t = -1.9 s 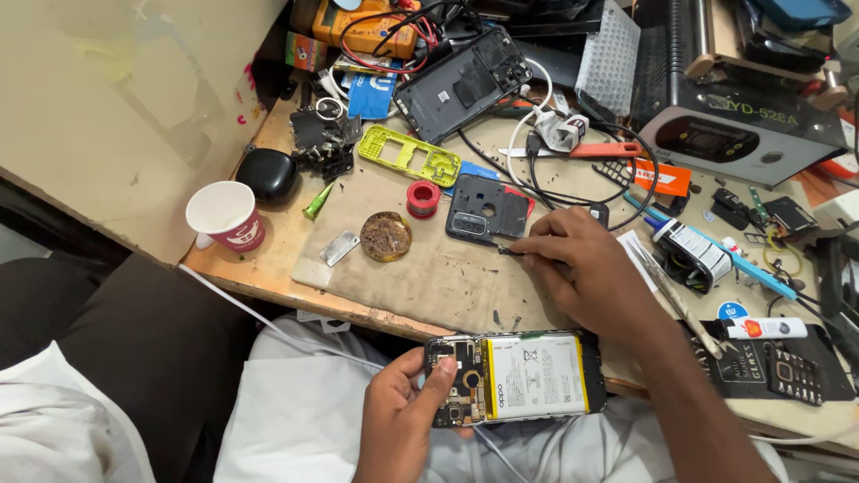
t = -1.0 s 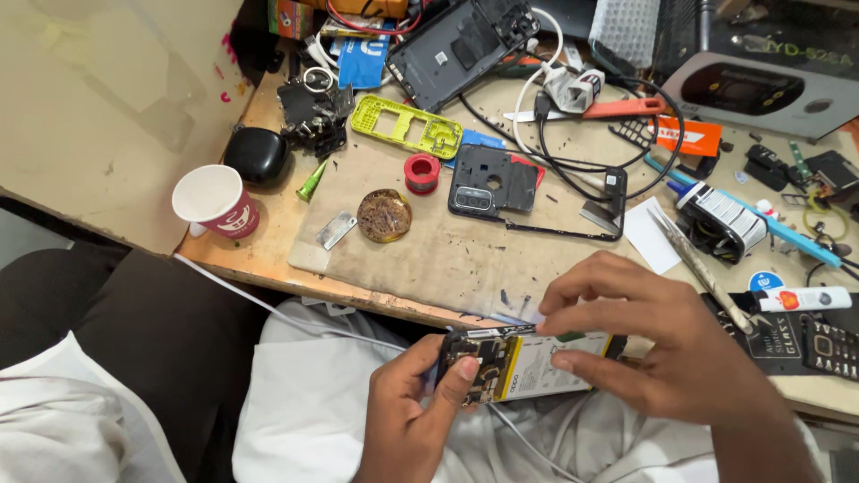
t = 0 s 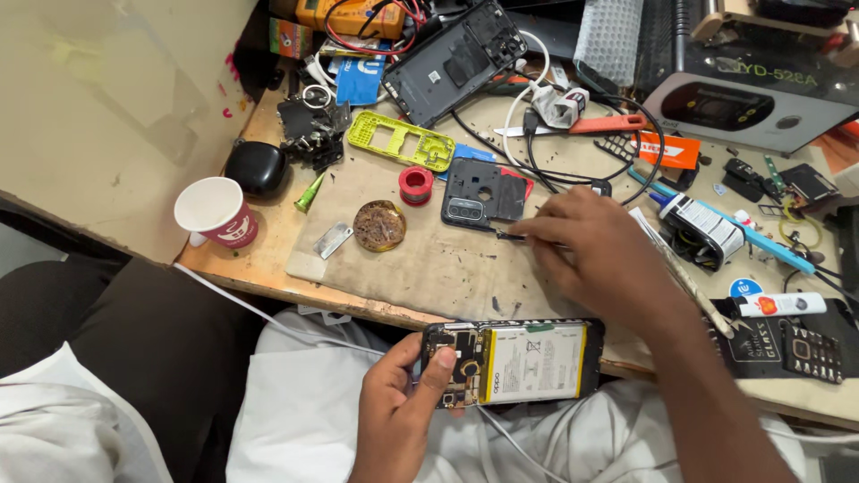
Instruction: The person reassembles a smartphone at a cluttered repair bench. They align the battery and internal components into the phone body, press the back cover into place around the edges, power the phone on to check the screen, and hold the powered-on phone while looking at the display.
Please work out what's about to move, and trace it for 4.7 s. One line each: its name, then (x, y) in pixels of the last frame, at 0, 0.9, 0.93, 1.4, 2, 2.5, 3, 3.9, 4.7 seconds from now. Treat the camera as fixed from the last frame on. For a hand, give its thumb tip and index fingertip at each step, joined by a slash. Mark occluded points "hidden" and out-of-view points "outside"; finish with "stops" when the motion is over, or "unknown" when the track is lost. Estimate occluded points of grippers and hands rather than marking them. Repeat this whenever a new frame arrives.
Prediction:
opened smartphone with exposed battery: (511, 362) (512, 362) (511, 362) (493, 327) (498, 326) (510, 310) (513, 306) (517, 308) (497, 309)
left hand: (447, 352)/(460, 341) (462, 363)/(471, 349) (464, 365)/(472, 352) (454, 353)/(448, 330) (461, 355)/(453, 329) (459, 364)/(450, 333) (465, 359)/(455, 332) (470, 363)/(459, 335) (454, 368)/(440, 341)
right hand: (536, 253)/(517, 232) (548, 339)/(528, 331) (547, 341)/(528, 333) (527, 315)/(528, 306) (523, 332)/(518, 313) (527, 311)/(515, 309) (530, 309)/(528, 308) (528, 318)/(527, 312) (501, 319)/(498, 318)

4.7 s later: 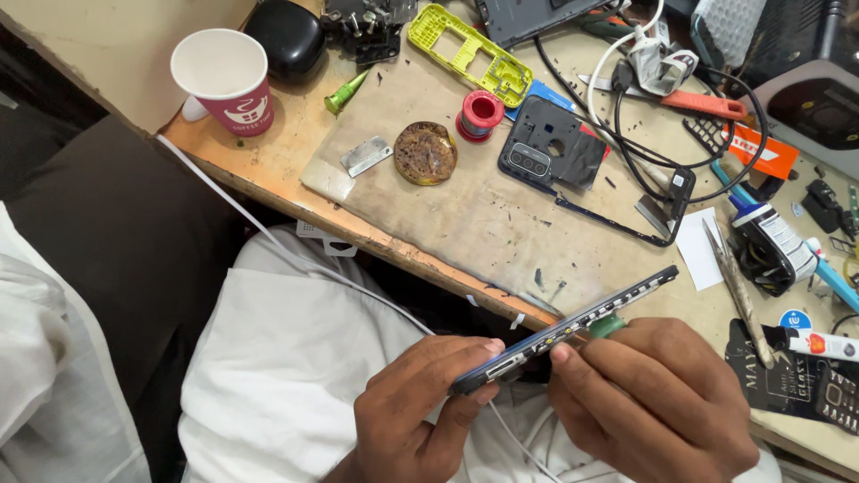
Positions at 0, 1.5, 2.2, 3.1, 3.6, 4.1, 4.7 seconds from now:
opened smartphone with exposed battery: (564, 330) (564, 344) (570, 345) (575, 345) (580, 349) (562, 326) (585, 302)
left hand: (494, 381)/(487, 348) (497, 402)/(488, 368) (502, 406)/(496, 367) (502, 395)/(497, 366) (506, 393)/(503, 365) (490, 330)/(489, 314) (524, 245)/(530, 253)
right hand: (562, 341)/(569, 343) (554, 370)/(557, 364) (558, 371)/(562, 368) (578, 399)/(568, 371) (616, 377)/(609, 352) (604, 374)/(670, 256) (598, 370)/(641, 253)

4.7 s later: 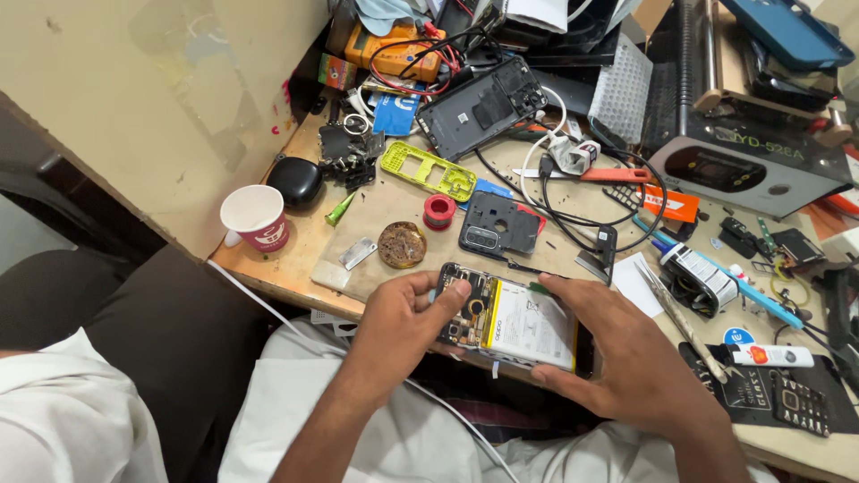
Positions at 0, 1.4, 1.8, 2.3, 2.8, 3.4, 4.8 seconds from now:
opened smartphone with exposed battery: (517, 321) (499, 309) (499, 305) (498, 309) (501, 310) (509, 304) (485, 286)
left hand: (462, 284)/(475, 292) (438, 296)/(424, 252) (438, 294)/(428, 255) (437, 282)/(431, 258) (457, 294)/(434, 252) (446, 293)/(435, 247) (429, 308)/(425, 291)
right hand: (539, 373)/(548, 278) (474, 363)/(496, 270) (445, 389)/(457, 292) (447, 391)/(474, 268) (485, 363)/(510, 272) (493, 353)/(515, 268) (445, 316)/(445, 261)

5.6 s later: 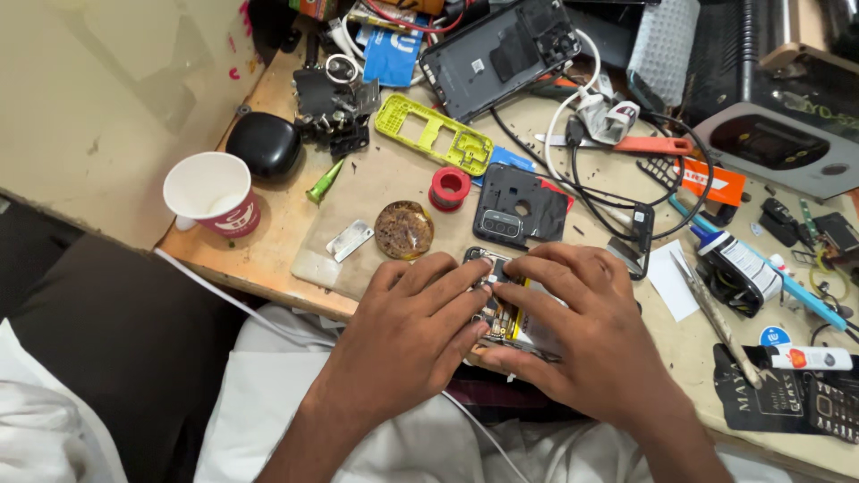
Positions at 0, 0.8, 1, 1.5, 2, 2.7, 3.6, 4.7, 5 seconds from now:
opened smartphone with exposed battery: (534, 311) (571, 325) (571, 327) (573, 337) (583, 353) (588, 371) stops
black phone back frame with camera cover: (541, 215) (537, 217) (537, 220) (548, 224) (557, 227) (567, 232) (497, 240) (539, 385) (537, 389)
left hand: (482, 331)/(485, 291) (520, 324)/(524, 264) (514, 324)/(512, 256) (506, 346)/(501, 281) (505, 340)/(502, 291) (549, 239)/(562, 203) (471, 277)/(465, 241) (511, 381)/(524, 347) (514, 384)/(527, 353)
right hand: (493, 359)/(505, 291) (595, 285)/(600, 197) (597, 286)/(599, 201) (609, 288)/(645, 186) (627, 298)/(695, 198) (705, 266)/(673, 234) (562, 277)/(572, 263) (574, 379)/(585, 363) (566, 385)/(582, 374)

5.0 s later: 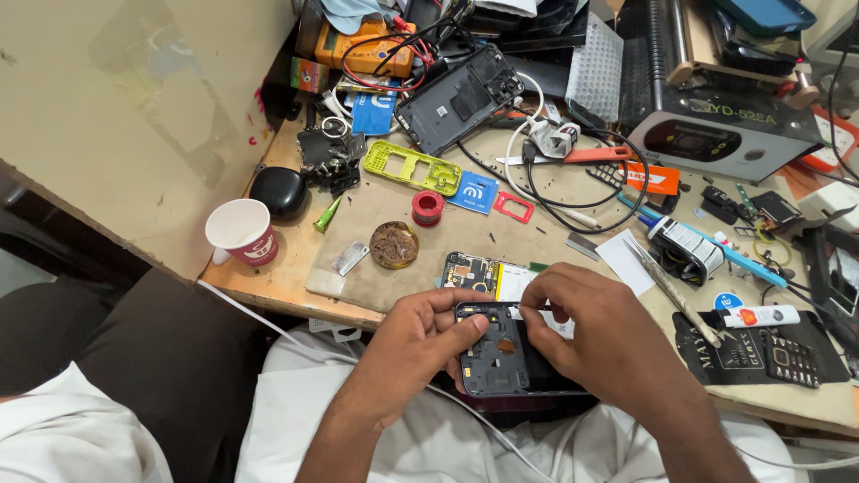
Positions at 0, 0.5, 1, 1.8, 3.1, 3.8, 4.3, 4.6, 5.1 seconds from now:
opened smartphone with exposed battery: (511, 284) (511, 284) (511, 284) (511, 284) (511, 284) (513, 306) (516, 311) stops
black phone back frame with camera cover: (521, 352) (519, 358) (518, 359) (498, 311) (508, 284) (502, 295) stops
left hand: (484, 324)/(497, 307) (485, 331)/(493, 307) (481, 332)/(491, 307) (476, 280)/(481, 273) (451, 313)/(468, 296) (454, 343)/(481, 269) (446, 341)/(476, 279) (450, 347)/(473, 283) (454, 345)/(473, 276)
right hand: (524, 320)/(534, 311) (525, 325)/(535, 313) (523, 329)/(535, 315) (517, 286)/(508, 247) (624, 299)/(622, 282) (535, 361)/(534, 345) (623, 288)/(625, 277) (586, 330)/(599, 269) (572, 363)/(594, 266)

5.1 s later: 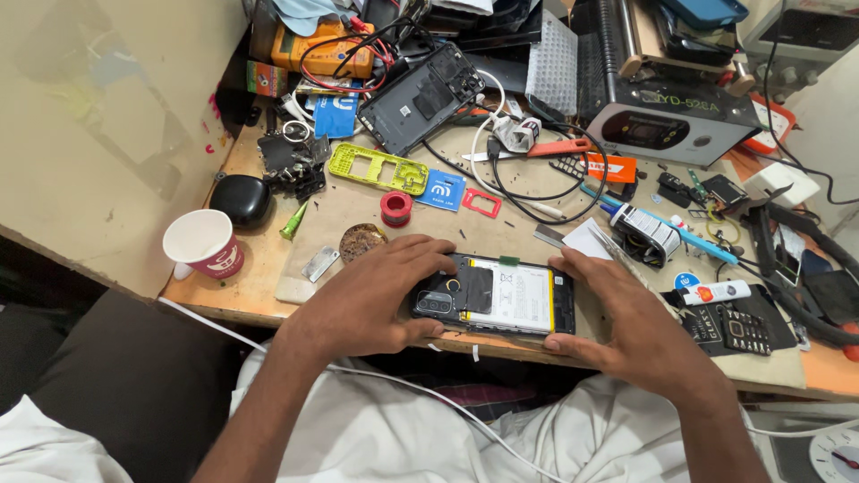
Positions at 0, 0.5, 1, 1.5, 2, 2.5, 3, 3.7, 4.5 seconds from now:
opened smartphone with exposed battery: (497, 295) (498, 295) (506, 280) (510, 260) (514, 253) (518, 257) (518, 285) (523, 246) (530, 292)
black phone back frame with camera cover: (478, 291) (478, 289) (486, 271) (499, 255) (501, 238) (506, 253) (499, 284) (507, 245) (520, 293)
left hand: (434, 340)/(449, 270) (460, 333)/(451, 251) (457, 335)/(459, 251) (452, 274)/(458, 241) (464, 255)/(471, 229) (463, 272)/(471, 244) (456, 320)/(477, 299) (483, 213)/(487, 207) (482, 295)/(498, 275)
right hand: (549, 347)/(563, 252) (535, 345)/(551, 267) (555, 313)/(559, 255) (569, 280)/(571, 245) (579, 257)/(573, 225) (576, 268)/(578, 232) (586, 316)/(564, 274) (595, 261)/(581, 242) (623, 304)/(618, 279)

